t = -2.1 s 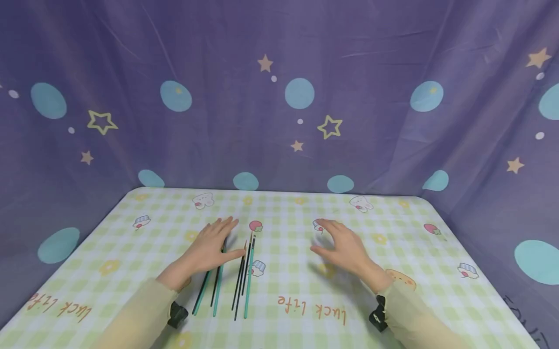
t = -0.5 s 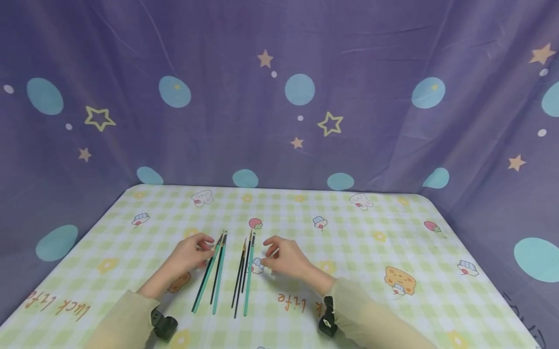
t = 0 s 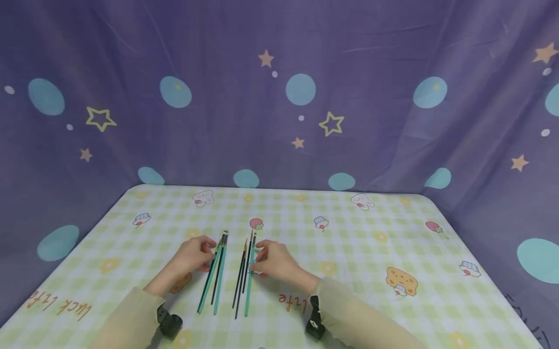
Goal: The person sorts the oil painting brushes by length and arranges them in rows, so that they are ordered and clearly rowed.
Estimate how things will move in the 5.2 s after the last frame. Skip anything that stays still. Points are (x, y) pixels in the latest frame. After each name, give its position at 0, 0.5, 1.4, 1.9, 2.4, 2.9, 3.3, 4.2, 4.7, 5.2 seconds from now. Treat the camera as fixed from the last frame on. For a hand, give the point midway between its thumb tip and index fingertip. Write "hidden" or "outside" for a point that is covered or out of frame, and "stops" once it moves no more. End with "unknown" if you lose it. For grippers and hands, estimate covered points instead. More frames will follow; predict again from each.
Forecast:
teal paintbrush: (251, 273) (251, 273) (257, 271) (259, 270) (261, 269) (267, 258) (281, 250) (311, 236) (326, 228) (336, 224)
right hand: (247, 256) (243, 256) (247, 257) (246, 258) (249, 253) (258, 243) (273, 235) (303, 222) (318, 216) (329, 215)

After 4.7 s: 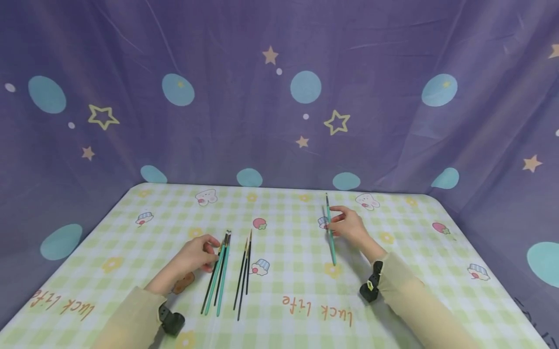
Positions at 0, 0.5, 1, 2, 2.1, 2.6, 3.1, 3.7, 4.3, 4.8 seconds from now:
teal paintbrush: (330, 229) (340, 225) (348, 223) stops
right hand: (322, 217) (333, 215) (340, 213) (340, 214) (340, 214) (339, 215) (338, 215) (327, 216) (296, 227) (267, 236)

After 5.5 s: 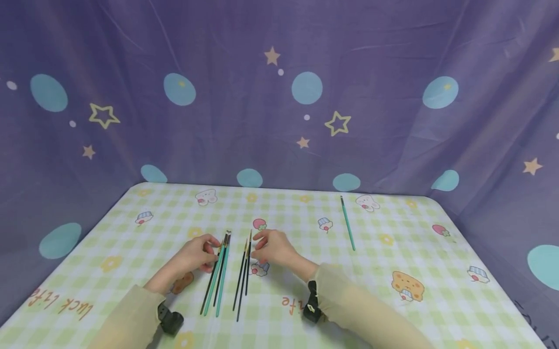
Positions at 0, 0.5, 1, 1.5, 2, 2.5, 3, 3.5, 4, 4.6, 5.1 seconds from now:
short black paintbrush: (249, 263) (248, 263) (252, 261) (253, 262) (254, 261) (254, 258) (264, 258) (284, 258) (306, 258) (327, 262) (346, 270)
right hand: (246, 247) (241, 251) (241, 251) (243, 251) (242, 251) (244, 249) (254, 247) (274, 247) (298, 246) (319, 249) (337, 257)

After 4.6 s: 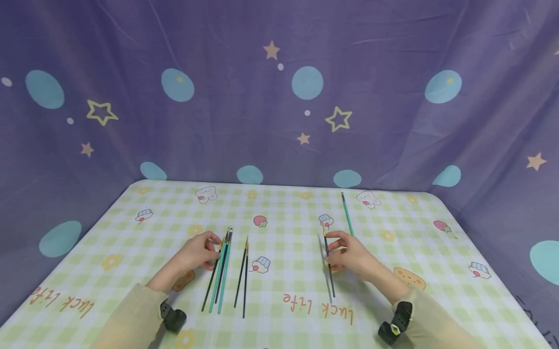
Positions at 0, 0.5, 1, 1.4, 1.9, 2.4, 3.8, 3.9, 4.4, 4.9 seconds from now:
short black paintbrush: (328, 260) (347, 269) (362, 280) (366, 285) stops
right hand: (320, 246) (338, 254) (351, 264) (356, 271) (357, 274) (357, 276) (336, 258) (327, 257) (287, 252) (255, 254)

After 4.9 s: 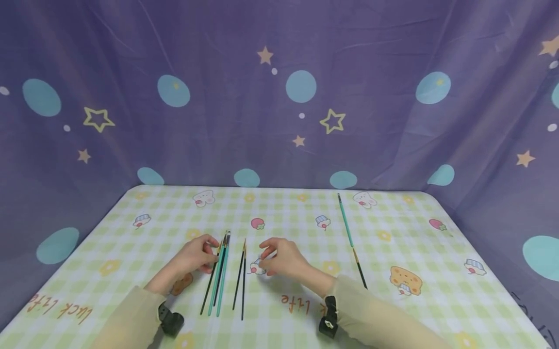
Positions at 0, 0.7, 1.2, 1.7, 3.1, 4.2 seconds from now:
long black paintbrush: (244, 280) (244, 280) (244, 280) (250, 279) (283, 273) (336, 278)
right hand: (253, 255) (236, 261) (237, 262) (238, 264) (273, 255) (326, 258)

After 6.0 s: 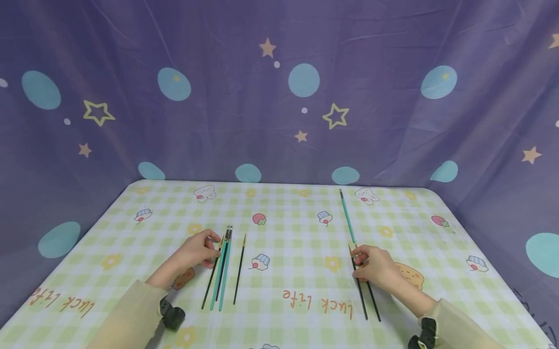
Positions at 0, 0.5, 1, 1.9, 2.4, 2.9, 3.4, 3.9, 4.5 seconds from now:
right hand: (346, 265) (346, 262) (327, 254) (270, 245) (242, 246) (233, 252) (236, 255) (236, 249) (239, 251)

